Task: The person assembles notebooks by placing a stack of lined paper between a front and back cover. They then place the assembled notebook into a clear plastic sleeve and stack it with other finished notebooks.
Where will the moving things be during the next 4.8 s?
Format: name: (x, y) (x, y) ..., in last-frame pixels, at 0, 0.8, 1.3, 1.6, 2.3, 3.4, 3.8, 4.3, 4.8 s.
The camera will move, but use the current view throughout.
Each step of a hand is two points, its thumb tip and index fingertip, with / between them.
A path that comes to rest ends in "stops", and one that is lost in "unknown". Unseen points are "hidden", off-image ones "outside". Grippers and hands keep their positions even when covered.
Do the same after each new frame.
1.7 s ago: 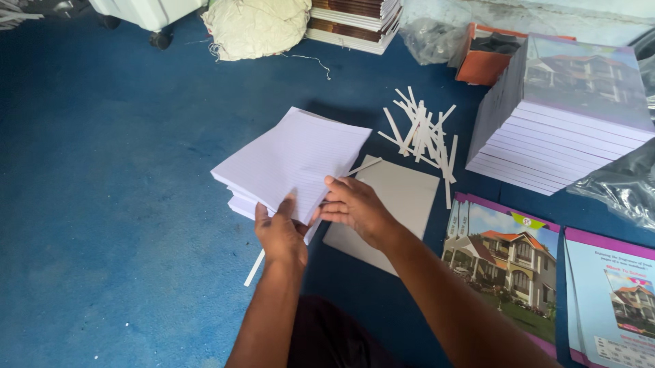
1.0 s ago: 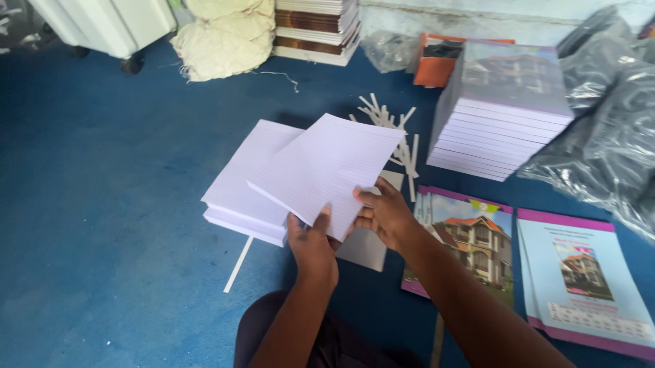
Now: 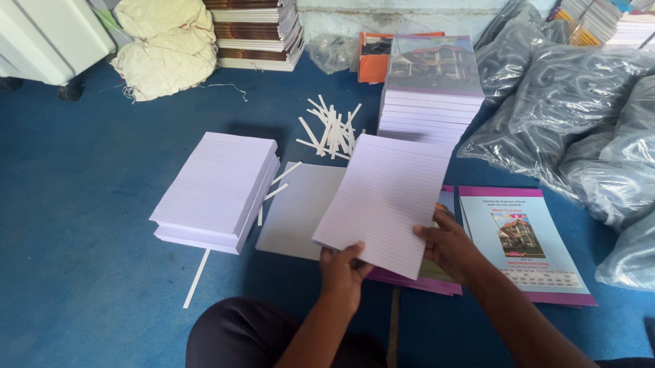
bundle of lined paper: (385, 202) (409, 230) (407, 235) (406, 235) (405, 236) (405, 231) stops
front cover with house picture: (432, 256) (432, 256) (432, 256) (432, 256) (432, 256) (432, 256) (444, 229) (444, 229) (463, 221)
left hand: (363, 244)/(346, 232) (368, 253)/(361, 248) (369, 261)/(363, 256) (369, 259)/(358, 252) (379, 238)/(366, 245) (379, 247)/(370, 237) stops
right hand: (417, 227)/(417, 210) (441, 246)/(444, 236) (435, 243)/(438, 242) (431, 243)/(449, 239) (428, 246)/(448, 239) (450, 242)/(455, 247) (451, 255)/(464, 255) (464, 239)/(473, 237) (502, 227)/(506, 217)

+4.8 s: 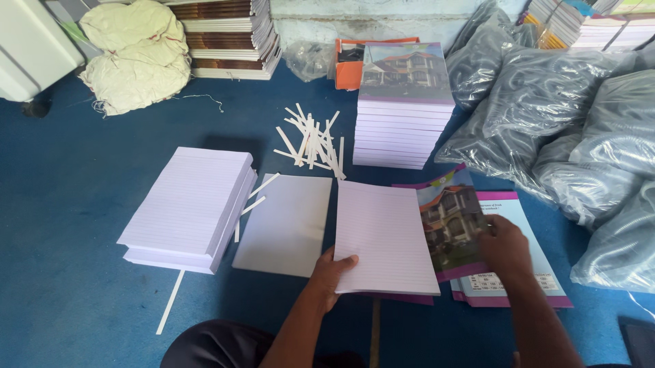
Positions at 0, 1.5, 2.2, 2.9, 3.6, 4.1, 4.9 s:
front cover with house picture: (442, 225) (405, 229) (398, 241) (383, 241) stops
left hand: (358, 257)/(349, 247) (356, 260)/(351, 250) (334, 245)/(347, 252) (335, 246)/(348, 251) (336, 243)/(342, 250) (357, 258)/(349, 250) (357, 258)/(351, 253)
right hand: (478, 231)/(482, 221) (445, 246)/(447, 242) (433, 256)/(444, 242) (418, 258)/(430, 245) (414, 260)/(426, 245) (415, 260)/(429, 259) (447, 263)/(472, 253)

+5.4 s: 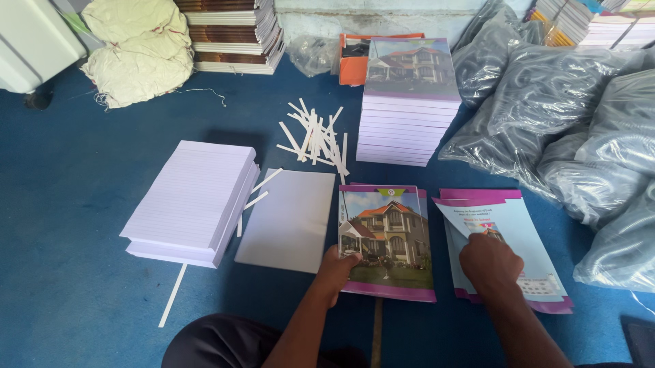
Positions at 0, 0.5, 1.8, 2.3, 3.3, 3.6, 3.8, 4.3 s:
bundle of lined paper: (385, 242) (387, 242) (376, 212) (387, 229) (393, 241) stops
front cover with house picture: (385, 241) (387, 241) (376, 210) (387, 227) (393, 239) stops
light blue back cover with white reverse: (495, 246) (456, 228) (399, 253) (393, 247) (395, 244) (394, 245) hidden hidden
left hand: (359, 255)/(353, 249) (360, 255)/(355, 246) (345, 235)/(339, 220) (358, 248)/(354, 235) (364, 254)/(359, 242) (364, 253)/(361, 243) (364, 252)/(362, 248) (354, 252)/(354, 258)
right hand: (470, 248)/(473, 251) (479, 215)/(482, 216) (435, 241)/(427, 239) (443, 238)/(432, 241) (428, 247)/(420, 245) (421, 251)/(420, 243) (419, 253)/(420, 242) (420, 253)/(425, 239)

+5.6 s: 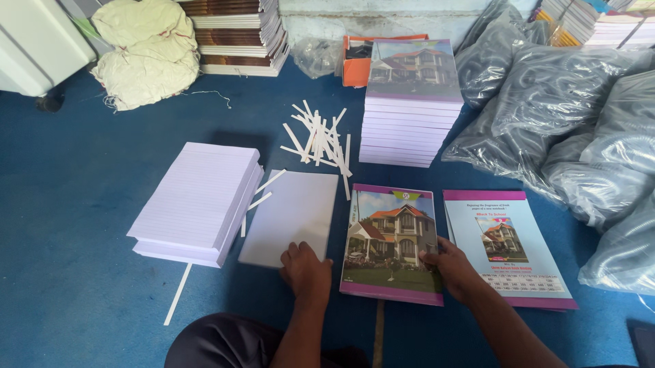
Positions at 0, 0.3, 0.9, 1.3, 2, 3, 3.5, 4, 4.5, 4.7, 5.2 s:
clear plastic sheet: (291, 219) (291, 220) (292, 220) (293, 220) (336, 232) (368, 242) (369, 242) (382, 243) (388, 243) (391, 244) (394, 245)
left hand: (329, 263)/(307, 251) (321, 263)/(310, 255) (330, 263)/(313, 255) (316, 242)/(315, 246) (375, 256)/(361, 258) (368, 254)/(360, 239) (374, 270)/(361, 248) (391, 272)/(379, 250) (403, 275)/(392, 251) (407, 277)/(396, 254) (381, 268)/(359, 240)

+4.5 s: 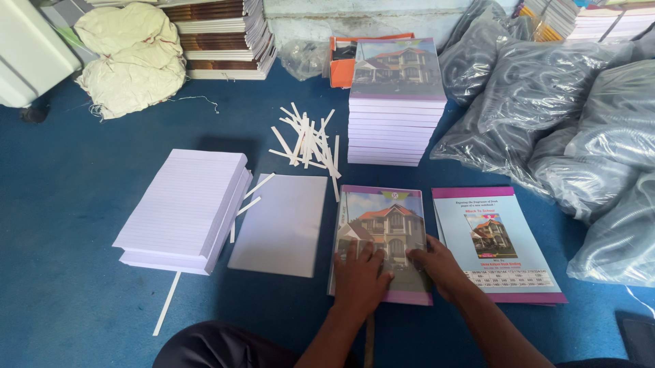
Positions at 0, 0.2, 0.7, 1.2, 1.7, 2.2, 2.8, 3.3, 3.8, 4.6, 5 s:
bundle of lined paper: hidden hidden hidden hidden (389, 220) (380, 202) (375, 210) (387, 208) stops
front cover with house picture: (383, 243) (383, 244) (383, 243) (383, 242) (390, 221) (392, 220) (381, 227) (387, 224) stops
clear plastic sheet: (376, 243) (378, 244) (382, 244) (383, 243) (390, 222) (392, 222) (381, 229) (387, 226) stops
left hand: (392, 274)/(381, 251) (396, 276)/(385, 253) (370, 268)/(348, 241) (359, 258)/(341, 241) (348, 245)/(324, 228) (348, 216)/(318, 188) (336, 229)/(330, 216) (330, 230)/(331, 216) (332, 229)/(324, 206) (335, 220)/(328, 209) (338, 224)/(324, 202)
right hand: (409, 251)/(417, 239) (408, 253)/(414, 241) (407, 253)/(414, 241) (409, 245)/(423, 237) (408, 215)/(408, 190) (416, 203)/(392, 180) (400, 217)/(387, 185) (452, 216)/(455, 188) (450, 220)/(443, 203) (449, 222)/(444, 216) (452, 222)/(445, 213)

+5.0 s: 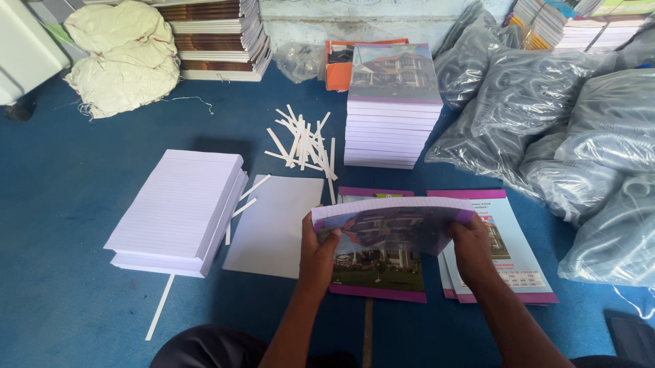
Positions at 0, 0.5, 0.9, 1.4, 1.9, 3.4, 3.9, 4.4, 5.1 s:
front cover with house picture: (390, 229) (390, 227) (392, 226) (390, 227) (390, 228) (386, 229) (386, 232) (383, 234) (400, 208)
clear plastic sheet: (390, 231) (390, 229) (392, 228) (390, 229) (390, 230) (387, 231) (386, 234) (383, 236) (400, 209)
left hand: (338, 228)/(323, 206) (332, 231)/(326, 212) (329, 228)/(325, 212) (335, 231)/(325, 208) (338, 229)/(326, 209) (336, 227)/(332, 216) (336, 226)/(334, 214) (336, 225)/(329, 212) (357, 219)/(348, 198)
right hand: (450, 226)/(443, 218) (446, 226)/(439, 219) (448, 224)/(440, 219) (448, 228)/(440, 222) (446, 228)/(440, 223) (439, 208)/(470, 158) (372, 233)/(361, 181) (373, 226)/(375, 216) (421, 204)/(418, 196)

